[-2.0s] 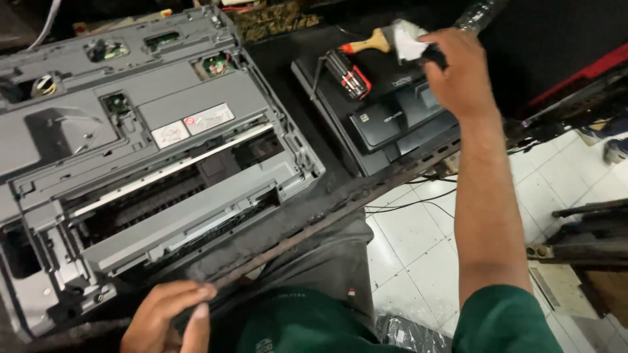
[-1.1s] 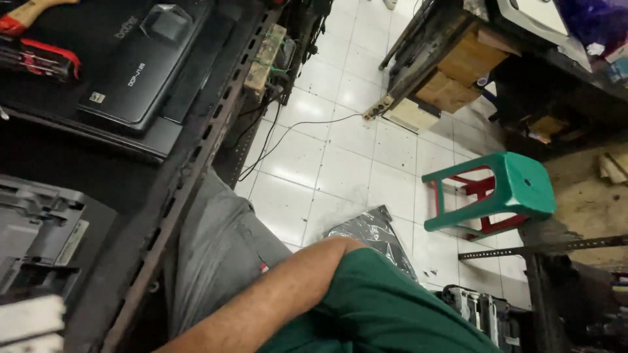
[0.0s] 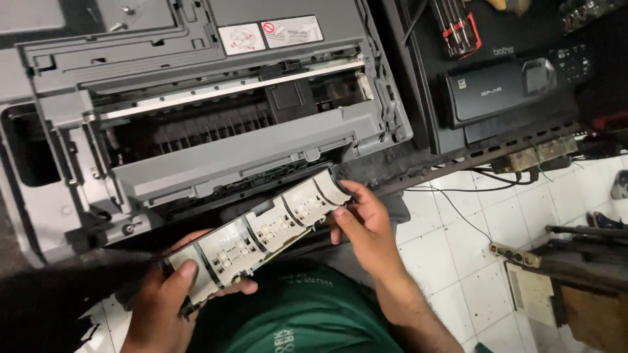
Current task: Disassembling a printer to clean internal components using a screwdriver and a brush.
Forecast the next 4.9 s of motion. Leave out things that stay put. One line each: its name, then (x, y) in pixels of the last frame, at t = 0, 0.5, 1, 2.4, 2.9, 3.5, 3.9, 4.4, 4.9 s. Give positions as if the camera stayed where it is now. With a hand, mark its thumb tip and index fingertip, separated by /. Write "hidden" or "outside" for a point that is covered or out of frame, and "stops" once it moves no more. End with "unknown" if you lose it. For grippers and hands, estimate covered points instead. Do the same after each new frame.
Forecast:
white and black curved paper guide cover: (257, 235) (258, 225) (258, 215) (276, 198) (272, 210) (228, 217) (224, 222) (224, 223) (227, 216)
left hand: (196, 261)/(213, 233) (176, 254)/(215, 238) (167, 249)/(192, 241) (273, 277)/(257, 240) (220, 260)/(182, 230) (208, 254)/(174, 226) (209, 250)/(182, 221) (199, 250)/(179, 222) (204, 245)/(175, 227)
right hand: (337, 209)/(337, 184) (341, 201)/(340, 179) (340, 200)/(343, 184) (348, 201)/(356, 183) (366, 197)/(386, 173) (234, 283)/(151, 227) (186, 295)/(175, 219) (176, 309)/(189, 219) (245, 273)/(154, 203)

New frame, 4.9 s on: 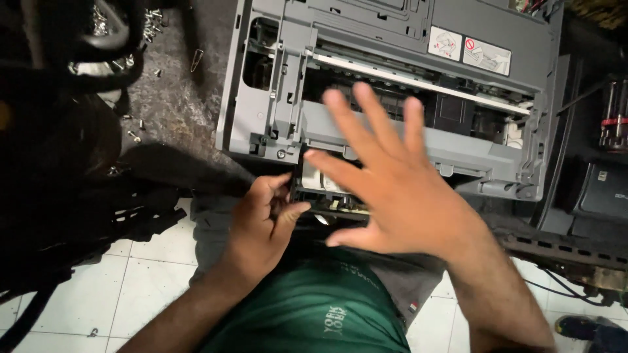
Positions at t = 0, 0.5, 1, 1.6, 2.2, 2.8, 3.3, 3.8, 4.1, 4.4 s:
white and black curved paper guide cover: (334, 192) (374, 191) (395, 171) (400, 177) (404, 179) (405, 167) (403, 170) (400, 171) (424, 202) (452, 197)
gray printer body: (392, 61) (392, 61) (392, 61) (379, 52) (378, 45) (379, 52) (382, 45) (358, 35) (334, 53) (337, 60)
left hand: (303, 206)/(286, 178) (303, 194)/(220, 161) (322, 166)/(209, 100) (278, 171)/(217, 97) (260, 145)/(228, 78) (258, 138)/(231, 69) outside outside unknown
right hand: (335, 250)/(309, 152) (405, 221)/(450, 151) (415, 183)/(495, 132) (512, 196)/(556, 167) (530, 197)/(565, 158) (529, 192)/(554, 156) (502, 216)/(548, 201) (468, 227)/(546, 208) (506, 214)/(552, 188) (566, 166)/(580, 143)

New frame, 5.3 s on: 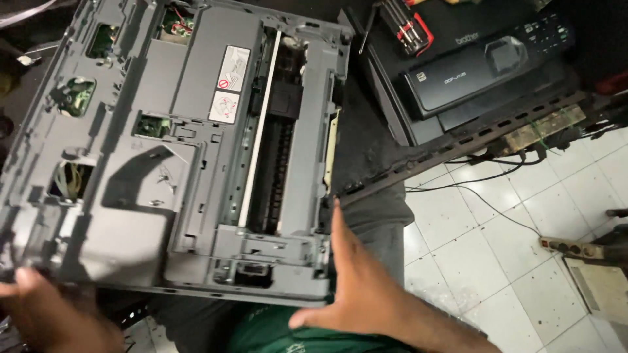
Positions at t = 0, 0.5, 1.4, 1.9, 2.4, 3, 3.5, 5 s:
white and black curved paper guide cover: (334, 147) (345, 107) (327, 90) (271, 61) (268, 59) (225, 37) (141, 12) hidden
gray printer body: (186, 152) (229, 163) (214, 173) (192, 172) (200, 178) (219, 165) (191, 141) (179, 130)
left hand: (84, 294)/(26, 274) outside/(149, 318) (108, 265)/(97, 256) (89, 290)/(40, 282) outside (51, 285)/outside (26, 312)/(7, 276) (65, 286)/(24, 248)
right hand: (288, 327)/(339, 202) (388, 246)/(398, 164) (414, 186)/(455, 141) (386, 176)/(426, 122) (306, 288)/(352, 201) (370, 209)/(376, 124) (356, 120)/(328, 59) (354, 146)/(345, 113)

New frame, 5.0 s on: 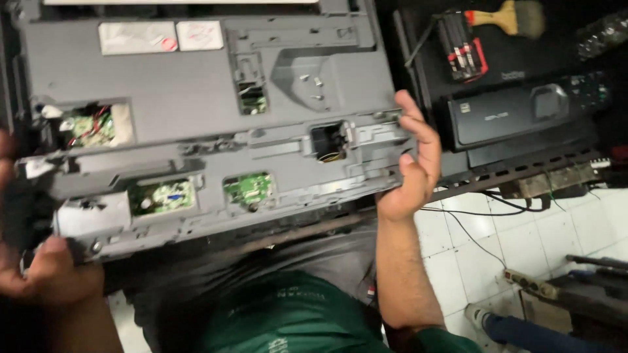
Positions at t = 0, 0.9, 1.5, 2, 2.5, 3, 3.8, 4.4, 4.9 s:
gray printer body: (216, 98) (203, 73) stops
black printer control panel: (535, 108) (535, 108) (543, 140) (527, 216) (300, 257) (308, 276) (251, 275) (254, 249) (264, 261)
left hand: (49, 247)/(5, 195) (90, 219)/(71, 227) (64, 235)/(23, 145) (59, 292)/outside (174, 317)/(155, 170) outside/(160, 177) outside/(124, 216) (169, 330)/(136, 175) (186, 334)/(163, 163)
right hand: (403, 159)/(400, 121) (528, 141)/(520, 75) (531, 169)/(520, 117) (501, 246)/(488, 137) (302, 253)/(214, 153) (388, 232)/(374, 212) (318, 183)/(310, 169) (297, 211)/(297, 188) (295, 222)/(294, 182)

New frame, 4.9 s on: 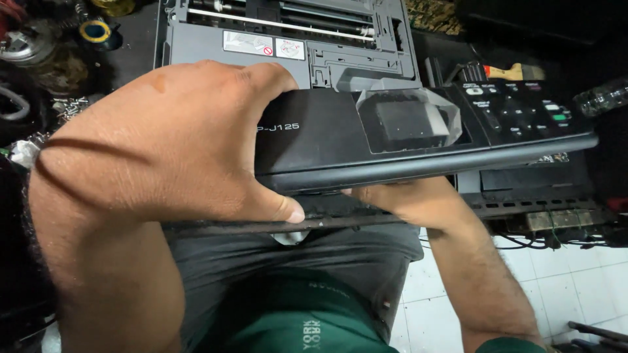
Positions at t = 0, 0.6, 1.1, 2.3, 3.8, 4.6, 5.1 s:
black printer control panel: (392, 130) (329, 101) (310, 96) (307, 94) (301, 95) (286, 84) (291, 89)
left hand: (293, 217)/(292, 104) (225, 169)/(218, 112) (233, 164)/(209, 114) (229, 163)/(210, 117) (256, 160)/(202, 139) (234, 147)/(200, 107) (237, 141)/(202, 110)
right hand: (346, 188)/(346, 161) (324, 172)/(349, 177) (322, 168)/(348, 179) (323, 170)/(354, 185) (296, 161)/(296, 150) (270, 148)/(261, 153) (280, 161)/(265, 162)

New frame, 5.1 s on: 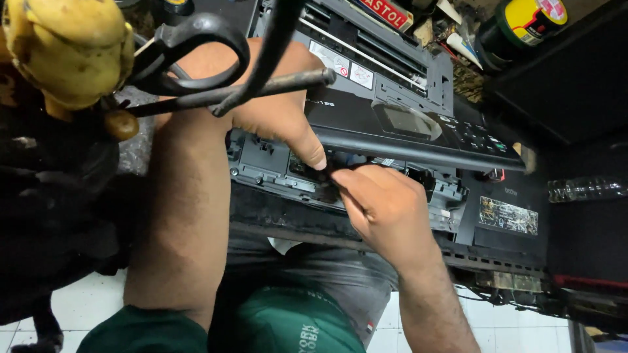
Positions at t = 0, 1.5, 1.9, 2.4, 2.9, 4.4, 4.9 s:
black printer control panel: (397, 127) (393, 122) (395, 123) (398, 126) (406, 132) (374, 176) (376, 172)
left hand: (326, 157)/(297, 117) (306, 150)/(278, 114) (316, 156)/(289, 117) (318, 163)/(305, 127) (323, 165)/(313, 130) (287, 219)/(320, 113) (293, 208)/(330, 115)
right hand: (345, 182)/(333, 180) (335, 169)/(348, 193) (334, 174)/(349, 194) (316, 170)/(332, 186) (326, 179)/(331, 187) (464, 205)/(488, 183) (474, 193)/(487, 164)

